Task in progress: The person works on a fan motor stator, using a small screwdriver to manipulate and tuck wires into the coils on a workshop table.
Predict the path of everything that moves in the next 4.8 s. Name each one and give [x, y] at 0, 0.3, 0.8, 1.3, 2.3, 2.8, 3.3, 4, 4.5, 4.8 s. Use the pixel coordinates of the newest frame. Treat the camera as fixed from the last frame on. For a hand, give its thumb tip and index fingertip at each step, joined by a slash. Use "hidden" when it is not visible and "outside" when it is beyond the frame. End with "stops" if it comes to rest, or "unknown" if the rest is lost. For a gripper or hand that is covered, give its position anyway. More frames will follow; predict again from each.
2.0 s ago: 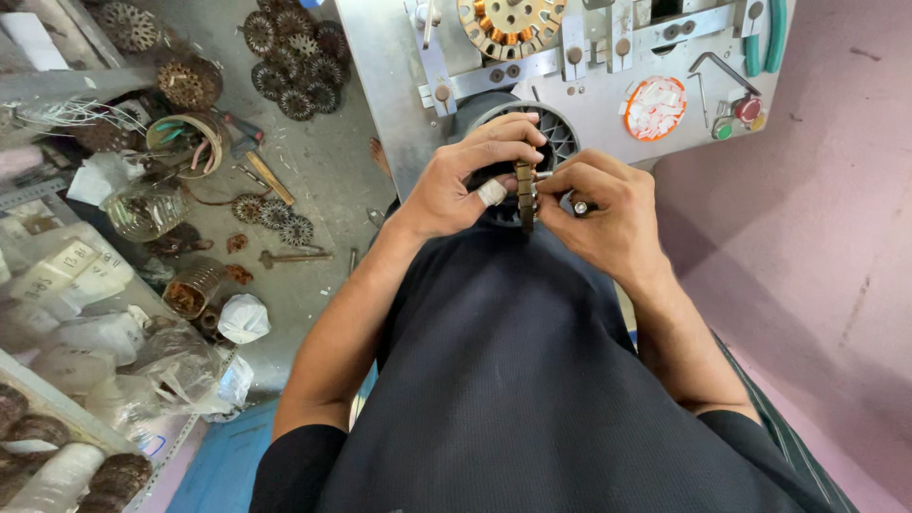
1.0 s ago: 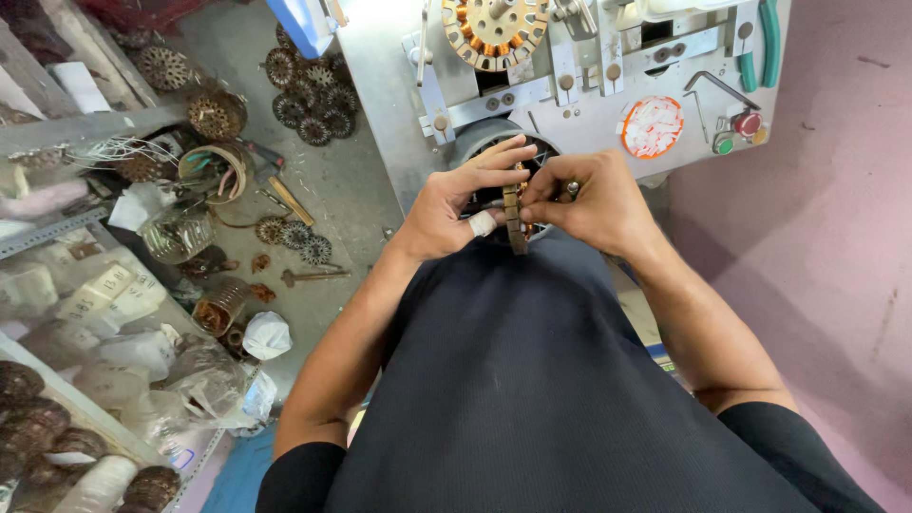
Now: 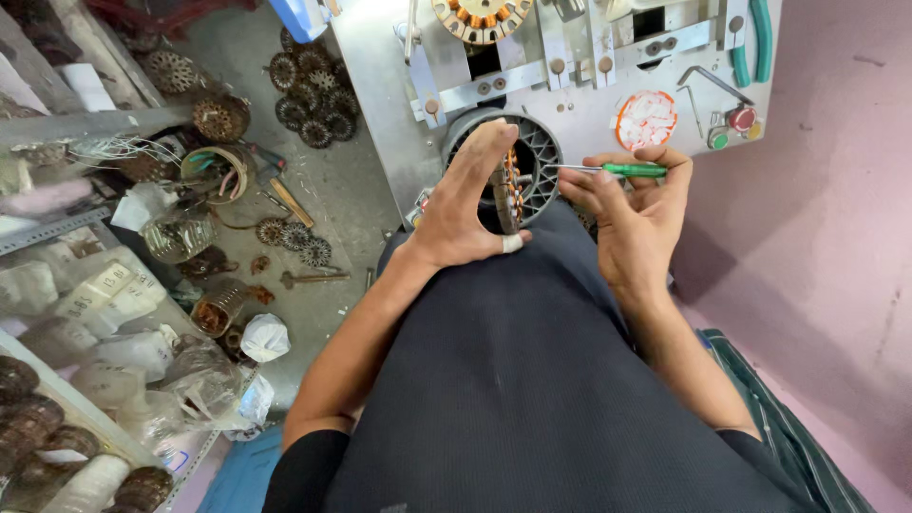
copper-wound stator with shaft: [509, 185] [506, 179] [499, 191] [496, 193] [498, 192] [495, 192] [497, 198] [500, 192] [504, 167] [504, 167]
small green screwdriver: [610, 170] [572, 214] [514, 223] [514, 192] [529, 161] [522, 188] [499, 179] [534, 136] [616, 152] [703, 132]
left hand: [530, 239]/[511, 127] [510, 231]/[501, 129] [477, 201]/[496, 165] [471, 201]/[491, 165] [466, 187]/[489, 161] [469, 187]/[490, 161] [470, 184]/[490, 157] [472, 182]/[488, 146] [457, 188]/[447, 148] [366, 319]/[371, 327]
right hand: [606, 174]/[642, 154] [545, 212]/[596, 199] [509, 214]/[534, 233] [513, 193]/[528, 185] [512, 172]/[530, 133] [519, 185]/[537, 170] [501, 178]/[498, 153] [521, 163]/[541, 104] [590, 147]/[654, 134] [687, 126]/[682, 115]

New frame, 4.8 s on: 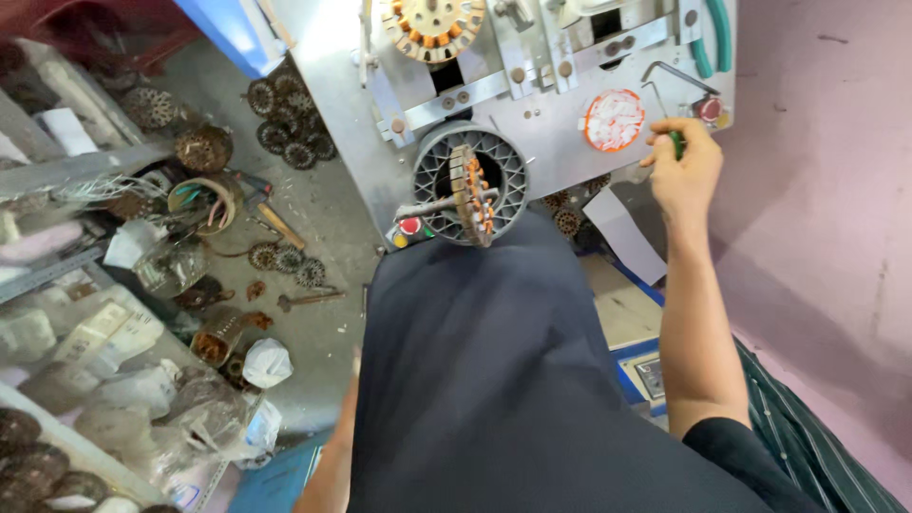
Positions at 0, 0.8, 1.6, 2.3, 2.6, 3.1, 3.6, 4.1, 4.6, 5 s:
small green screwdriver: [674, 137] [633, 104] [632, 239] [520, 244] [509, 254] [503, 232] [509, 226] [508, 227] [505, 227] [490, 233]
small white insulation piece: hidden hidden [570, 227] [482, 242] [462, 247] [463, 210] [466, 208] [466, 205] [462, 205] [457, 206]
left hand: [360, 338]/[365, 346] [415, 417]/[417, 405] [558, 240]/[556, 219] [464, 251]/[476, 232] [449, 252]/[448, 240] [443, 231]/[432, 187] [467, 247]/[442, 144] [467, 248]/[454, 152] [442, 218]/[454, 182] [444, 217]/[454, 184]
right hand: [659, 131]/[653, 120] [619, 105]/[629, 94] [585, 229]/[592, 221] [497, 239]/[499, 231] [475, 250]/[476, 238] [472, 216]/[474, 203] [473, 213]/[478, 202] [472, 210]/[476, 199] [470, 210]/[474, 201] [467, 212]/[465, 207]

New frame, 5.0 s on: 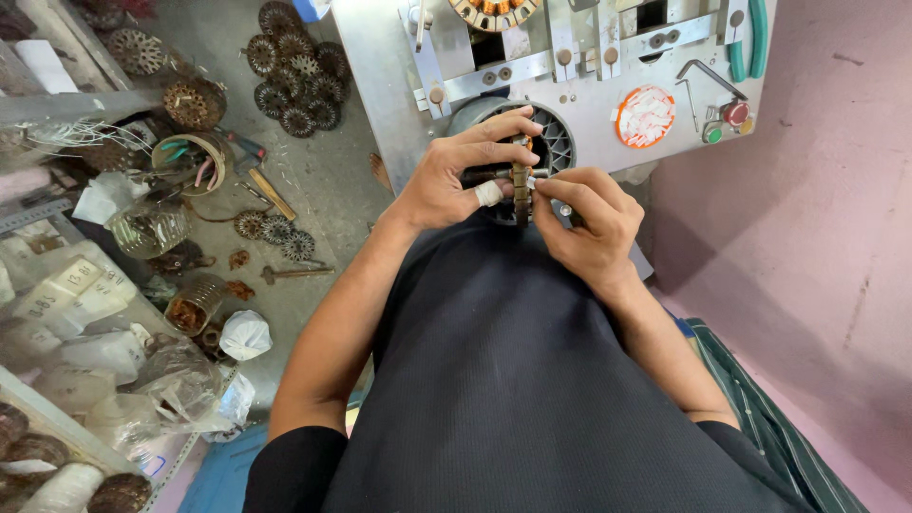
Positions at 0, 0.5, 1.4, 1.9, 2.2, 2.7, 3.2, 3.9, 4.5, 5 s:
copper-wound stator with shaft: [522, 180] [523, 180] [529, 184] [532, 181] [525, 180] [528, 186] [534, 186] [545, 183] [526, 184] [525, 181]
small green screwdriver: [566, 212] [559, 208] [580, 158] [572, 160] [559, 166] [609, 182] [592, 184] [595, 173] [580, 209] [565, 212]
left hand: [510, 193]/[533, 159] [508, 183]/[534, 158] [501, 192]/[528, 159] [493, 192]/[525, 157] [492, 202]/[519, 158] [508, 200]/[530, 165] [510, 204]/[529, 167] [510, 208]/[542, 168] [536, 236]/[535, 123] [504, 186]/[537, 154]
right hand: [541, 190]/[545, 183] [538, 193]/[541, 181] [543, 188]/[546, 177] [536, 191]/[546, 169] [527, 191]/[534, 159] [614, 169]/[648, 159] [561, 187]/[624, 160] [565, 181]/[604, 124] [560, 207]/[611, 188] [547, 200]/[586, 208]

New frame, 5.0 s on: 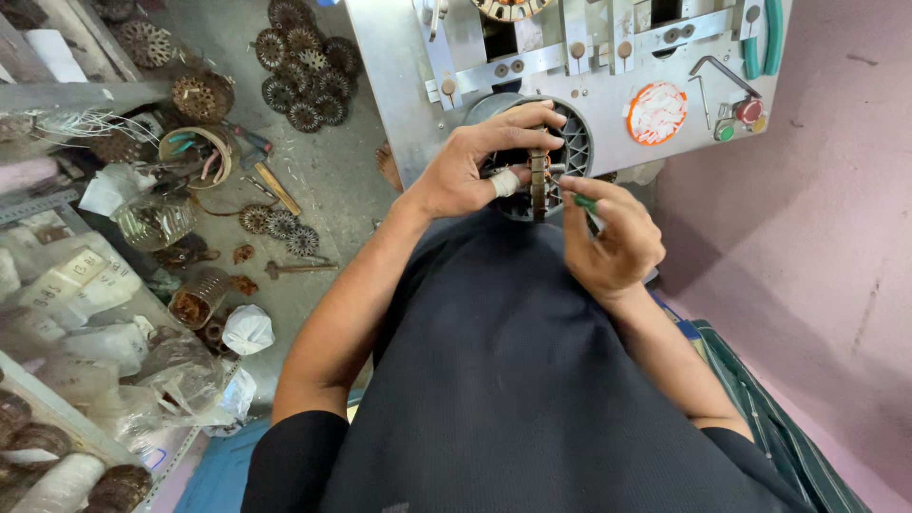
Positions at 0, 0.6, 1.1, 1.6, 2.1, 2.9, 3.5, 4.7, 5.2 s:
copper-wound stator with shaft: [539, 177] [539, 180] [537, 183] [540, 177] [563, 168] stops
small green screwdriver: [584, 204] [586, 172] [612, 158] [659, 132] [690, 115] [681, 117] [676, 118] [703, 224] [632, 253]
left hand: [520, 178]/[556, 145] [521, 181]/[557, 151] [521, 177]/[555, 143] [531, 171]/[561, 135] [536, 236]/[533, 228] [545, 442]/[551, 404] [556, 393]/[594, 326] [658, 237]/[676, 226] [575, 245]/[582, 233]
right hand: [566, 191]/[607, 198] [583, 172]/[613, 158] [588, 166]/[639, 143] [582, 168]/[594, 148] [676, 104]/[673, 96] [645, 109]/[647, 103] [664, 117]/[670, 104] [676, 227]/[684, 220] [591, 246]/[605, 234]

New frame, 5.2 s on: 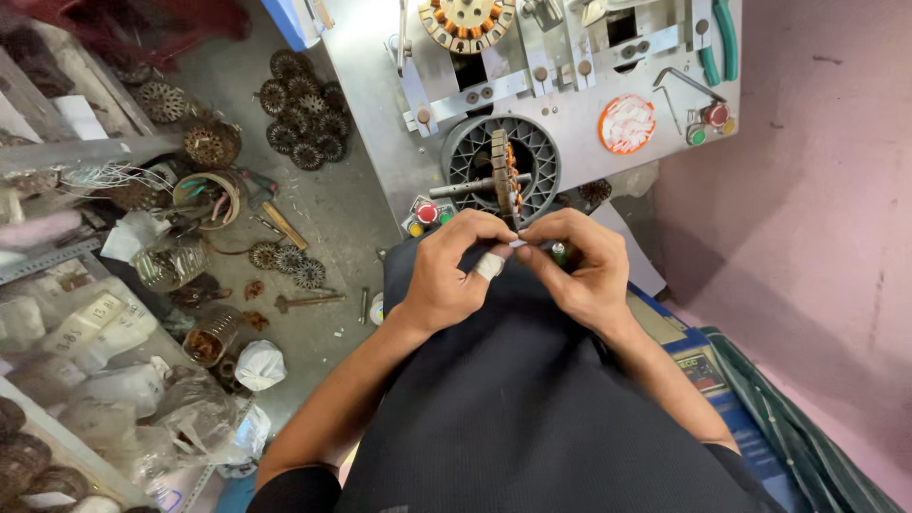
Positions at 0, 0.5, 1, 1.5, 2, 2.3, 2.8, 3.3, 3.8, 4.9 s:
copper-wound stator with shaft: [506, 178] [504, 202] [511, 211] [513, 211] [515, 212] [515, 212] [516, 213] [519, 211] [521, 208] [508, 205]
small green screwdriver: [560, 252] [546, 214] [543, 209] [542, 206] [530, 207] [516, 203] [524, 195] [544, 167] [533, 181] [562, 224]
small white insulation piece: [517, 244] [504, 197] [501, 190] [499, 186] [496, 185] [494, 183] hidden hidden hidden hidden
left hand: [502, 248]/[504, 237] [468, 210]/[485, 151] [478, 203]/[493, 160] [477, 201]/[492, 159] [470, 194]/[493, 157] [469, 193]/[491, 163] [467, 193]/[488, 161] [468, 201]/[484, 158] [465, 204]/[487, 160] [512, 254]/[497, 153]
right hand: [524, 249]/[533, 237] [512, 203]/[519, 192] [509, 194]/[514, 184] [507, 191]/[511, 181] [506, 192]/[503, 181] [500, 198]/[496, 184] [503, 195]/[501, 181] [509, 196]/[512, 185] [506, 205]/[508, 192] [536, 222]/[592, 216]

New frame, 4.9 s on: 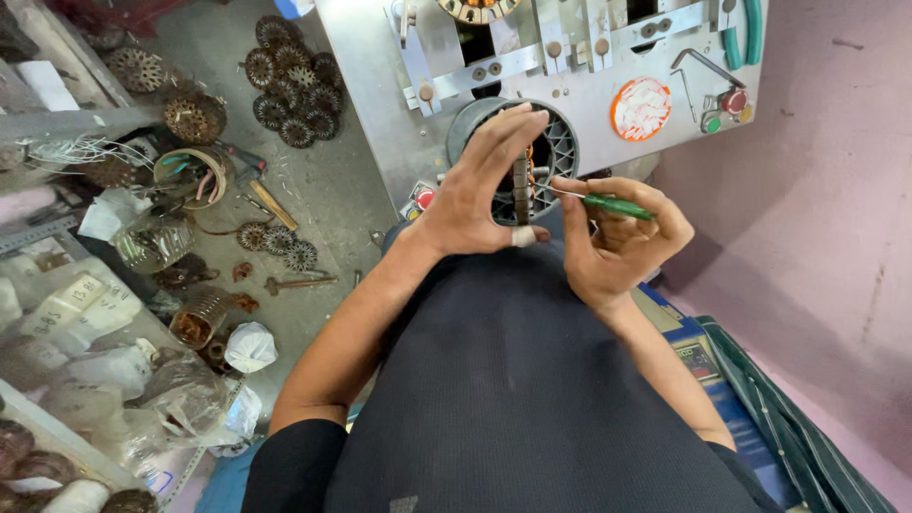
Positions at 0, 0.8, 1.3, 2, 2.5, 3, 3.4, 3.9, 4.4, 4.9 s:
copper-wound stator with shaft: [523, 182] [514, 185] [518, 183] [522, 179] [525, 178] [520, 173] [517, 161] stops
small green screwdriver: [600, 201] [575, 175] [599, 170] [559, 175] [572, 161] [691, 150] [666, 122] [657, 113] [721, 174] [577, 246]
small white insulation piece: hidden hidden hidden hidden hidden hidden hidden hidden [666, 169] [542, 234]
left hand: [539, 233]/[534, 124] [506, 192]/[534, 150] [530, 235]/[532, 119] [496, 185]/[532, 147] [502, 179]/[532, 148] [503, 179]/[539, 141] [515, 168]/[537, 117] [548, 204]/[558, 176] [653, 217]/[661, 190] [518, 244]/[538, 227]
right hand: [569, 199]/[637, 193] [557, 179]/[589, 166] [571, 174]/[618, 149] [547, 175]/[574, 131] [561, 171]/[569, 131] [670, 139]/[711, 118] [649, 120]/[656, 105] [638, 114]/[649, 100] [680, 166]/[686, 158] [547, 234]/[552, 227]

